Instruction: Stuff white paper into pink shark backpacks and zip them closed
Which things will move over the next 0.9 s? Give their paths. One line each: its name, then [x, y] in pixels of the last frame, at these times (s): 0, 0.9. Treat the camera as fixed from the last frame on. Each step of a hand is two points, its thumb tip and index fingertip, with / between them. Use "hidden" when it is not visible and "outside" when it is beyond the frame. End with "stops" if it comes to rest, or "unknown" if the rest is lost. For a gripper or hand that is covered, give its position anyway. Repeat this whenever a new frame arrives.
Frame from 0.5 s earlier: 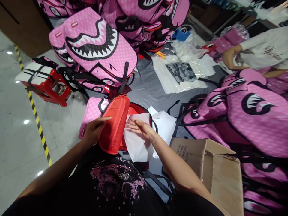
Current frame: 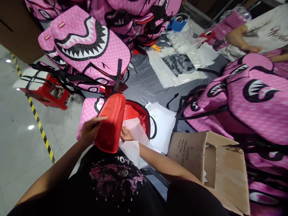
white paper sheet: [135, 139] [142, 128]
right hand: [118, 138]/[117, 130] [133, 126]/[131, 118]

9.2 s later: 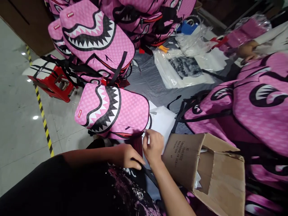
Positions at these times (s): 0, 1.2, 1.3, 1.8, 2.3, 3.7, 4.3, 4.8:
pink shark backpack with red lining: [113, 112] [111, 106] [110, 107] [112, 108] [116, 109] [118, 111] [119, 112] [117, 114]
right hand: [145, 132]/[143, 130] [136, 129]/[135, 130] [140, 131]/[139, 131] [142, 128]/[142, 129] [121, 134]/[118, 133] [120, 136]/[117, 135] [156, 127]/[153, 126] [149, 96]/[148, 98]

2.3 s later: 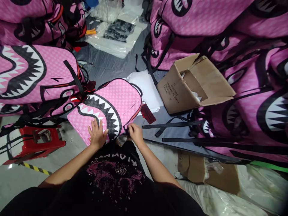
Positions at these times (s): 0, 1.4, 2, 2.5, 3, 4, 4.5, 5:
pink shark backpack with red lining: [107, 112] [110, 112] [111, 112] [112, 115] [113, 117] [114, 115] [115, 116] [116, 117]
left hand: [106, 129]/[100, 121] [119, 135]/[115, 120] [140, 123]/[128, 107] [144, 118]/[139, 106] [143, 121]/[144, 108] unknown
right hand: [129, 125]/[127, 126] [129, 127]/[128, 128] [145, 94]/[143, 96] [119, 80]/[120, 82] [111, 83]/[110, 84] [138, 94]/[139, 94] [145, 114]/[145, 116] [149, 99]/[146, 103]

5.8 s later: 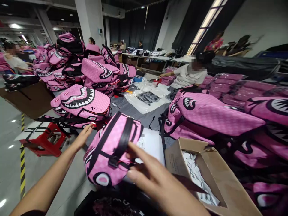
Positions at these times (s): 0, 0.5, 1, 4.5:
pink shark backpack with red lining: [112, 150] [104, 143] [97, 140] [216, 96]
left hand: [90, 126]/[92, 124] [108, 135]/[106, 127] [89, 127]/[90, 124] [170, 113]/[168, 100]
right hand: [133, 168]/[131, 139] [141, 140]/[137, 117] [114, 111]/[113, 115] unknown

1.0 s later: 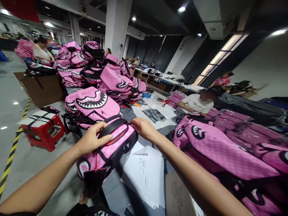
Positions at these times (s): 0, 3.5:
pink shark backpack with red lining: [108, 147] [234, 134]
left hand: [113, 135]/[112, 131] [181, 138]/[181, 125]

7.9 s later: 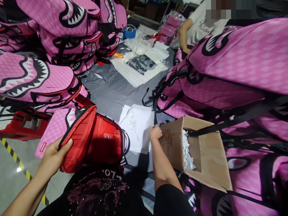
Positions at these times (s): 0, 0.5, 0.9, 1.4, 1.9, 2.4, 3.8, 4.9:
pink shark backpack with red lining: [82, 137] [74, 142] [60, 146] [53, 143] [58, 138] [59, 138] [62, 138] [82, 140]
white paper sheet: [139, 127] [136, 128] [114, 138] [94, 149] [106, 144] [104, 135] [105, 136] [102, 145]
left hand: [74, 141]/[74, 137] [78, 137]/[78, 122] [71, 137]/[74, 122] [65, 137]/[70, 122] [68, 135]/[75, 123] [70, 136]/[76, 123] [74, 136]/[79, 122] [95, 137]/[97, 136]
right hand: [152, 127]/[153, 127] [152, 122]/[153, 120] [112, 128]/[113, 122] [94, 137]/[96, 131] [101, 141]/[102, 129] [99, 145]/[96, 133] [93, 153]/[93, 140] [122, 144]/[118, 139]

